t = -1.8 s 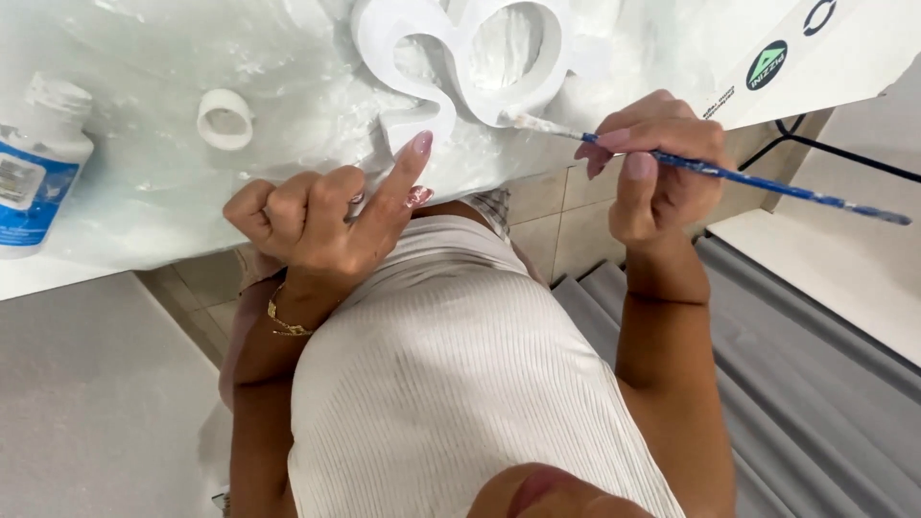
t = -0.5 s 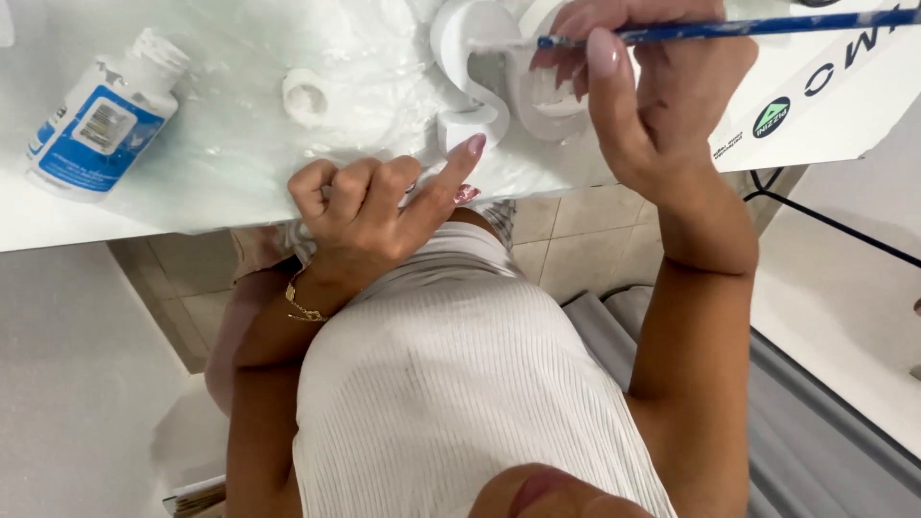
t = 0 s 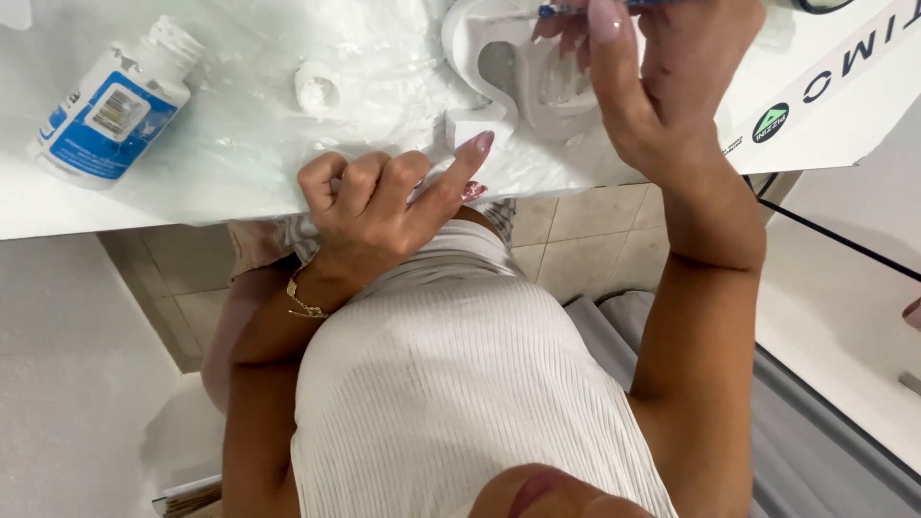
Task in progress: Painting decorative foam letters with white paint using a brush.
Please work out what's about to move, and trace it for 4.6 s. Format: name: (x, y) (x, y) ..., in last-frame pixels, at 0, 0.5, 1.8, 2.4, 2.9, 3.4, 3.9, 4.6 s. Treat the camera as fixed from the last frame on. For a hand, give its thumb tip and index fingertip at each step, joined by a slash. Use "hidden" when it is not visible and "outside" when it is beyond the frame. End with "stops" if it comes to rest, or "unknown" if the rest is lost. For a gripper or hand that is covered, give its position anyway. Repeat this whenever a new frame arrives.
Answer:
blue-handled paintbrush: (676, 3) (706, 37) (726, 142) (714, 125) (705, 124) (670, 173) (639, 180) (653, 231)
left hand: (475, 145)/(484, 139) (472, 147)/(486, 140) (478, 164)/(487, 141) (480, 145)/(484, 138) (489, 156)/(485, 139) (490, 165)/(487, 136) (486, 142)/(486, 137) (491, 162)/(489, 138)
right hand: outside/(565, 39) (583, 21)/(548, 46) (628, 79)/(612, 79) (612, 62)/(598, 61) (602, 69)/(594, 66) (571, 111)/(568, 113) (577, 130)/(567, 127) (600, 174)/(584, 172)

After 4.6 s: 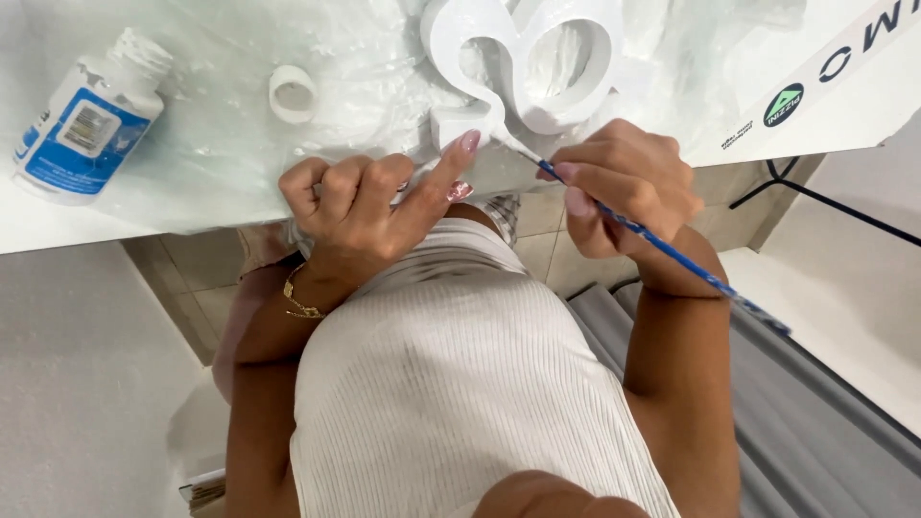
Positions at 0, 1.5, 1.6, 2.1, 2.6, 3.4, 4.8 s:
blue-handled paintbrush: (639, 230) (700, 31) (703, 46) (724, 95) (698, 129) (726, 126) hidden
left hand: (473, 162)/(467, 139) (457, 144)/(466, 143) (448, 147)/(467, 143) (459, 155)/(467, 144) (455, 157)/(467, 144) (439, 151)/(467, 143) (450, 146)/(464, 146)
right hand: (583, 172)/(568, 170) (557, 29)/(525, 27) (598, 22)/(566, 20) (609, 41)/(587, 48) (609, 67)/(591, 66) (660, 83)/(636, 83) unknown

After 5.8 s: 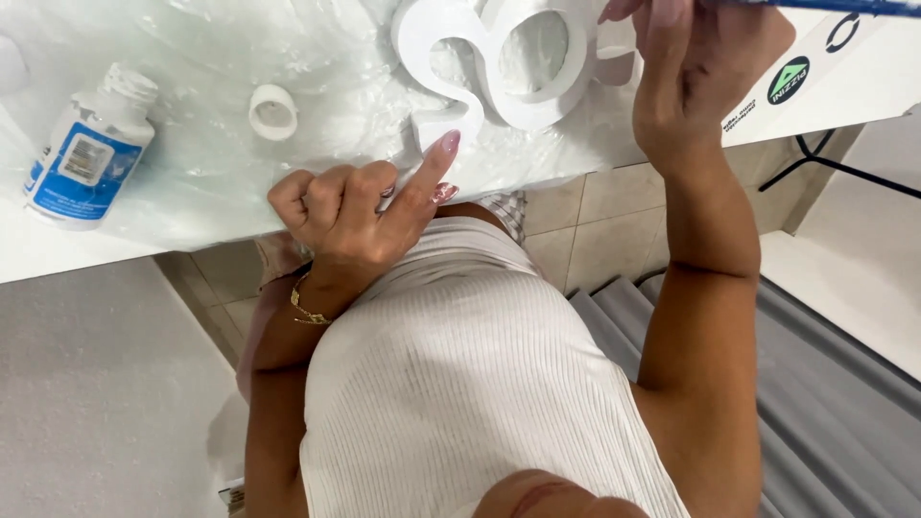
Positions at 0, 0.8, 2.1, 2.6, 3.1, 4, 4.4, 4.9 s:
blue-handled paintbrush: (777, 3) (750, 23) (657, 28) (687, 38) (810, 36) (714, 180) (757, 179) (728, 160)
left hand: (430, 162)/(447, 141) (388, 165)/(447, 138) (440, 177)/(449, 141) (401, 166)/(450, 144) (427, 176)/(453, 141) stops
right hand: outside (656, 6)/(601, 18) outside/(672, 23) outside/(691, 43) (753, 4)/(718, 3) (672, 135)/(657, 117) (699, 133)/(679, 117) (649, 124)/(635, 122)

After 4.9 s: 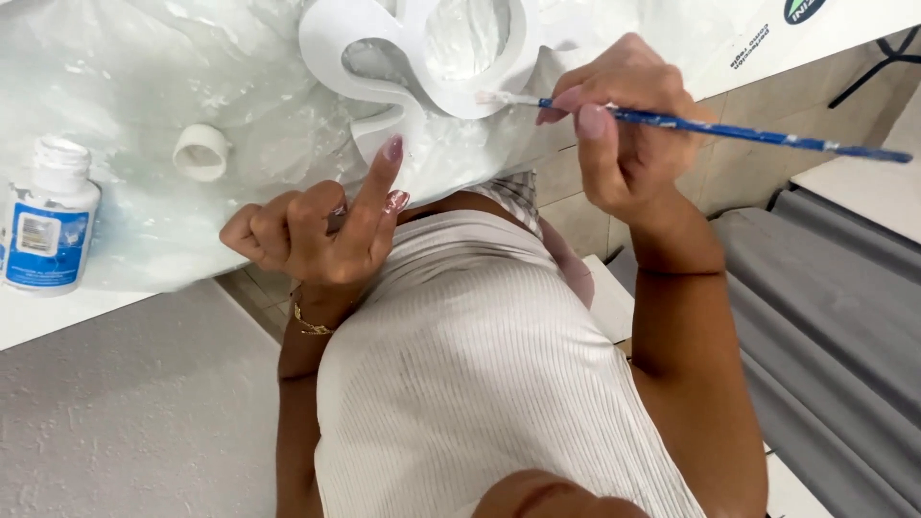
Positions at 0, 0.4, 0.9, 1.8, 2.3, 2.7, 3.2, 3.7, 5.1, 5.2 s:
blue-handled paintbrush: (695, 127) (725, 109) (710, 98) (755, 52) (753, 47) (753, 26) (762, 43) (748, 63) (577, 148) (565, 142)
left hand: (373, 188)/(386, 152) (339, 191)/(388, 152) (380, 195)/(386, 149) (386, 196)/(385, 148) (382, 198)/(382, 147) (385, 201)/(382, 148) (378, 195)/(376, 147) (369, 193)/(373, 145) (389, 255)/(390, 253) (378, 244)/(389, 250)
right hand: (597, 98)/(583, 98) (644, 86)/(617, 85) (639, 85)/(591, 89) (729, 34)/(708, 38) (699, 24)/(636, 29) (742, 1)/(687, 6) (724, 28)/(674, 27) (717, 45)/(651, 50) (492, 146)/(477, 140) (473, 141)/(463, 133)

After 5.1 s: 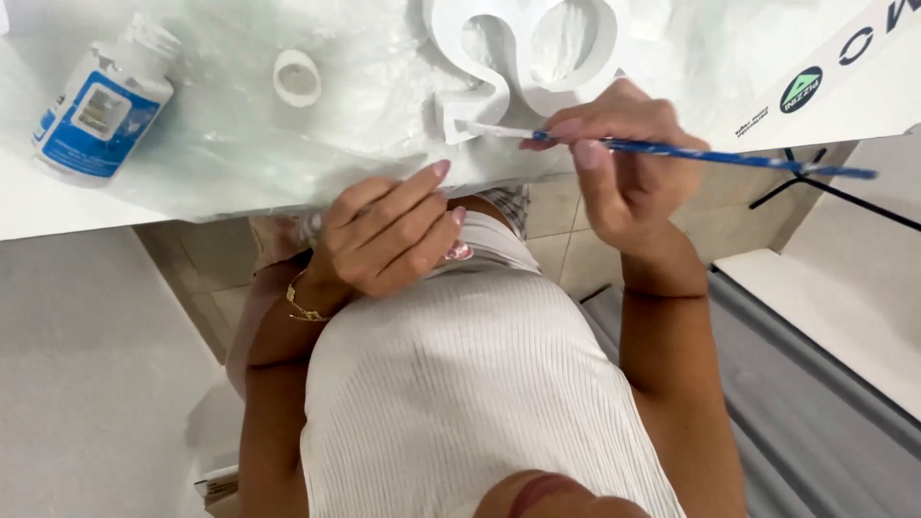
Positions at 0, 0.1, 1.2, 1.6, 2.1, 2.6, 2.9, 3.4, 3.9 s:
blue-handled paintbrush: (666, 150) (653, 144) (675, 118) (644, 140) (627, 172) (585, 211) (577, 212) (636, 193) (666, 162)
left hand: (460, 218)/(454, 220) (452, 206)/(455, 216) (455, 210)/(449, 203) (444, 200)/(451, 199) (457, 212)/(450, 204) (447, 235)/(434, 229) (436, 261)/(418, 223) (421, 251)/(410, 219) (420, 245)/(411, 217)
right hand: (588, 134)/(570, 128) (568, 128)/(555, 122) (591, 105)/(577, 100) (559, 110)/(533, 98) (577, 147)/(574, 140) (566, 215)/(540, 185) (548, 208)/(525, 189) (585, 177)/(563, 183) (601, 131)/(577, 139)

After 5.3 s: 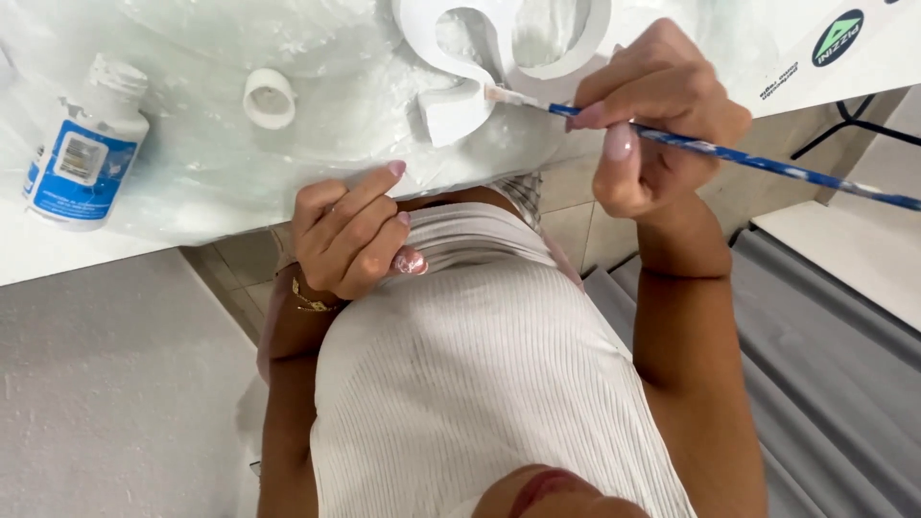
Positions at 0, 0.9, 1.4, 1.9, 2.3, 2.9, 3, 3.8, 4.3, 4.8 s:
blue-handled paintbrush: (705, 148) (576, 229) (555, 238) (669, 163) (637, 152) (740, 207) (677, 189) (753, 153) (759, 121) (740, 131)
right hand: (619, 113)/(593, 127) (529, 206)/(511, 189) (520, 215)/(501, 196) (605, 136)/(583, 135) (606, 126)/(569, 104) (688, 154)/(645, 144) (627, 151)/(585, 142) (713, 118)/(659, 125) (739, 93)/(676, 96) (681, 89)/(624, 107)

